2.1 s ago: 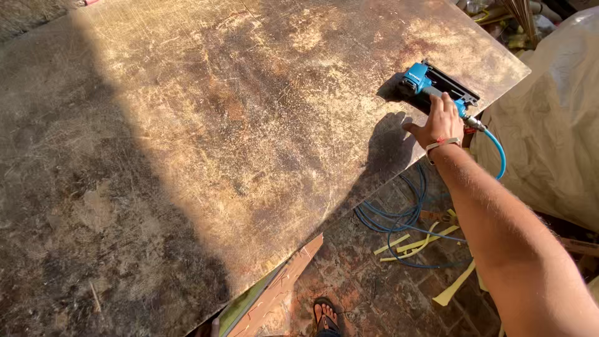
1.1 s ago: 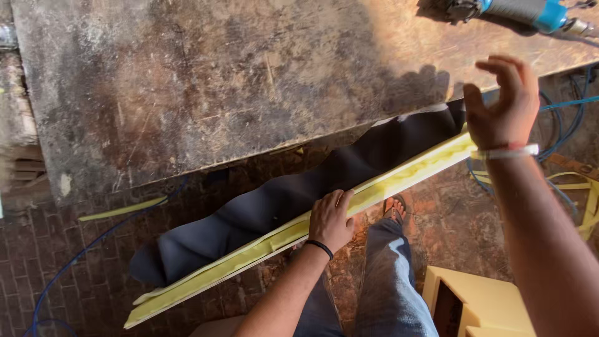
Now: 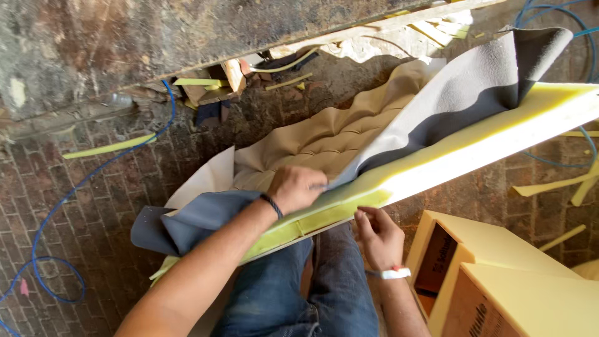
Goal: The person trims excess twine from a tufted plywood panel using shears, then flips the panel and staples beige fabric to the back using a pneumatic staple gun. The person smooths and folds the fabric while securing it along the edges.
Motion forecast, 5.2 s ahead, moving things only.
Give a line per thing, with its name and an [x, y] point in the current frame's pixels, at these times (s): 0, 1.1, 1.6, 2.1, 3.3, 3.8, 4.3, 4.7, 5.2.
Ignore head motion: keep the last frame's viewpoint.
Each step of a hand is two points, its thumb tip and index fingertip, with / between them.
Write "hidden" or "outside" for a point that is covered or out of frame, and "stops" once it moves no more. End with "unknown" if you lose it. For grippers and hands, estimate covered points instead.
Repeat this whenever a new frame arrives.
blue pneumatic staple gun: outside outside outside outside outside outside outside [456, 92] [336, 144]
beige tufted upholstered plywood panel: [356, 164] [363, 160] [340, 164] [342, 152] [346, 120] [353, 108] [313, 116] stops
left hand: [321, 186]/[321, 184] [357, 182]/[360, 175] [346, 202]/[370, 181] [328, 191]/[356, 160] [340, 146]/[338, 110] [329, 129]/[330, 97] [325, 121]/[326, 90] [324, 115]/[323, 83] [309, 106]/[319, 85]
right hand: [355, 212]/[359, 203] [365, 204]/[365, 204] [360, 203]/[364, 200] [366, 162]/[347, 177] [335, 140]/[328, 143] [538, 9]/outside outside [437, 128]/[474, 93] [328, 158]/[335, 150]

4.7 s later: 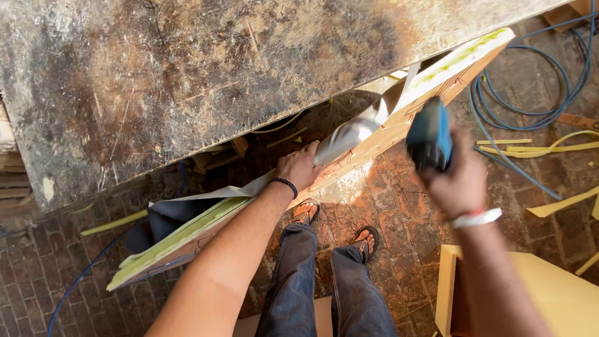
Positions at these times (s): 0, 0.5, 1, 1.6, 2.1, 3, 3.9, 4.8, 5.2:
blue pneumatic staple gun: [431, 137] [335, 195] [395, 184] [334, 82] stops
beige tufted upholstered plywood panel: [314, 168] [311, 169] [314, 171] [320, 186] [302, 204] [294, 229] [299, 235] [286, 234] [286, 232]
left hand: [321, 167]/[315, 140] [306, 161]/[312, 143] [316, 175]/[319, 149] [326, 205]/[330, 171] [261, 245]/[274, 209] [316, 234]/[328, 221] [342, 250]/[355, 238] [321, 268]/[331, 241] [327, 231]/[344, 228]
right hand: [423, 169]/[447, 136] [329, 207]/[335, 199] [396, 190]/[403, 170] [384, 77]/[385, 48] [344, 187]/[351, 169] [369, 243]/[374, 242] [344, 256]/[352, 253] [342, 253]/[349, 260] [343, 258]/[345, 254]

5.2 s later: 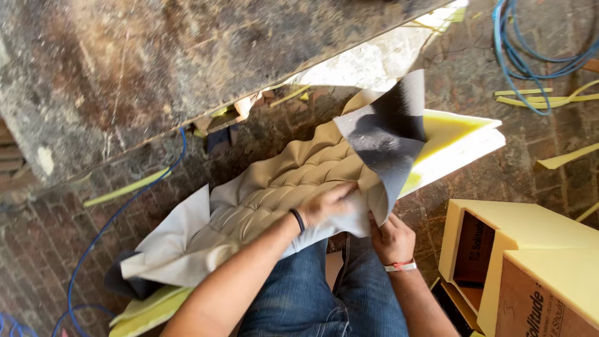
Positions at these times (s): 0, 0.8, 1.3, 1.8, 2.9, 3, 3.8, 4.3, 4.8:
beige tufted upholstered plywood panel: [309, 192] [328, 180] [324, 183] [324, 180] [309, 176] [310, 174] [293, 166] [298, 155] [286, 160]
left hand: [354, 189]/[368, 185] [346, 198]/[366, 173] [362, 211]/[374, 201] [359, 200]/[371, 193] [330, 197]/[350, 182] [328, 190]/[351, 174] [322, 169]/[338, 140] [344, 140]/[352, 124] [341, 146]/[336, 108]
right hand: [370, 215]/[372, 211] [369, 215]/[371, 212] [380, 205]/[394, 205] [480, 154]/[507, 155] [359, 184]/[353, 196] [357, 187]/[352, 197] [349, 173]/[347, 187] [339, 157]/[337, 165] [331, 140]/[325, 146]

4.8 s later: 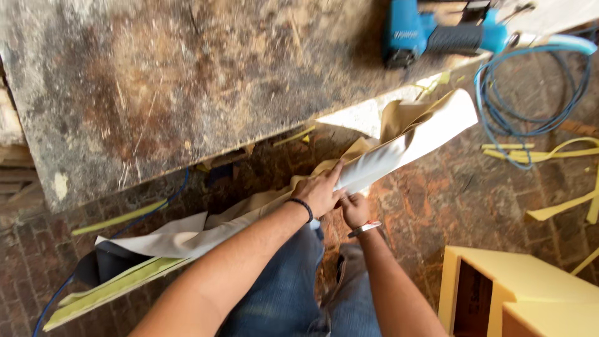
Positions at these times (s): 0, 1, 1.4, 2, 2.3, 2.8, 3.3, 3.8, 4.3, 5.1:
blue pneumatic staple gun: [440, 33] [389, 169] [334, 186] [367, 192] [510, 40] [485, 59] stops
beige tufted upholstered plywood panel: [290, 201] [269, 193] [275, 191] [281, 188] [282, 214] [319, 236] [341, 243] [333, 240] [339, 235] [343, 235]
left hand: [344, 191]/[340, 156] [330, 159]/[318, 136] [304, 155]/[306, 148] [327, 171]/[313, 151] [342, 197]/[335, 175] [373, 271]/[362, 234] [406, 230]/[410, 222] [426, 229]/[438, 222] [427, 222]/[429, 215] [394, 269]/[409, 229]
right hand: [334, 185]/[328, 190] [388, 186]/[402, 154] [329, 203]/[335, 198] [357, 206]/[370, 185] [462, 82]/[501, 14] [503, 175]/[538, 156] [464, 240]/[473, 230] [440, 239]/[449, 244] [452, 238]/[457, 232] [452, 255]/[456, 249]

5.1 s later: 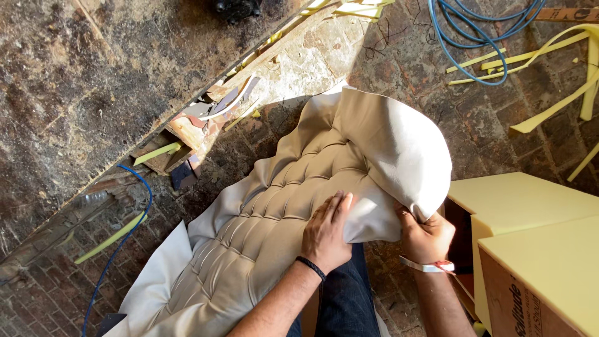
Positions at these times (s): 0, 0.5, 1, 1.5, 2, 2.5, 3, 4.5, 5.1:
blue pneumatic staple gun: [237, 8] [237, 8] [237, 8] [237, 8] [237, 8] [237, 8] [237, 8] [344, 116] [333, 134]
beige tufted upholstered plywood panel: [281, 215] [290, 211] [285, 207] [268, 214] [280, 200] [287, 189] [302, 170] [266, 150] [261, 161]
left hand: [343, 236]/[348, 192] [362, 211]/[387, 172] [357, 204]/[380, 170] [346, 209]/[362, 166] [341, 200]/[377, 180] [346, 201]/[360, 158] [360, 132]/[351, 91] [301, 109]/[296, 76] [304, 102]/[294, 73]
right hand: [401, 208]/[405, 200] [414, 180]/[414, 171] [385, 200]/[392, 186] [386, 195]/[391, 190] [379, 184]/[388, 169] [400, 152]/[379, 148] [352, 118]/[361, 114] [339, 138]/[355, 92] [326, 146]/[332, 140]

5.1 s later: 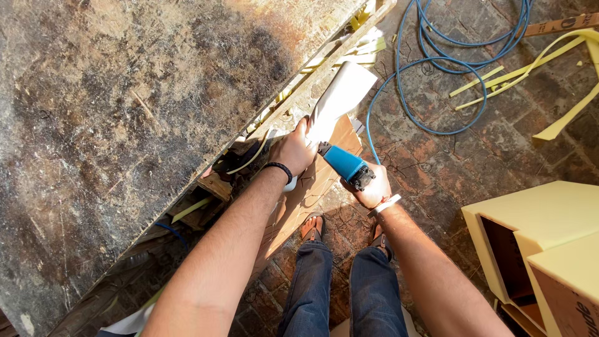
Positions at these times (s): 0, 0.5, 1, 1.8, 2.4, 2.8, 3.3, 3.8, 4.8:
blue pneumatic staple gun: [346, 166] [394, 146] [241, 14] [227, 74] [227, 74] hidden hidden hidden hidden
beige tufted upholstered plywood panel: [285, 201] [306, 185] [277, 232] [302, 222] [367, 169] [373, 181] [367, 203] [366, 195] [363, 198]
left hand: [317, 143]/[305, 121] [332, 147]/[314, 126] [376, 176]/[357, 143] [269, 298]/[263, 265] [378, 228]/[358, 187] [289, 296]/[289, 258] [297, 324]/[299, 322] [308, 282]/[317, 278] [359, 241]/[367, 229]
right hand: [343, 179]/[349, 173] [392, 159]/[404, 138] [274, 41]/[236, 11] [351, 194]/[330, 190] [389, 211]/[378, 176] [417, 227]/[399, 188] [348, 289]/[344, 284] [335, 288]/[331, 298] [345, 234]/[344, 239]

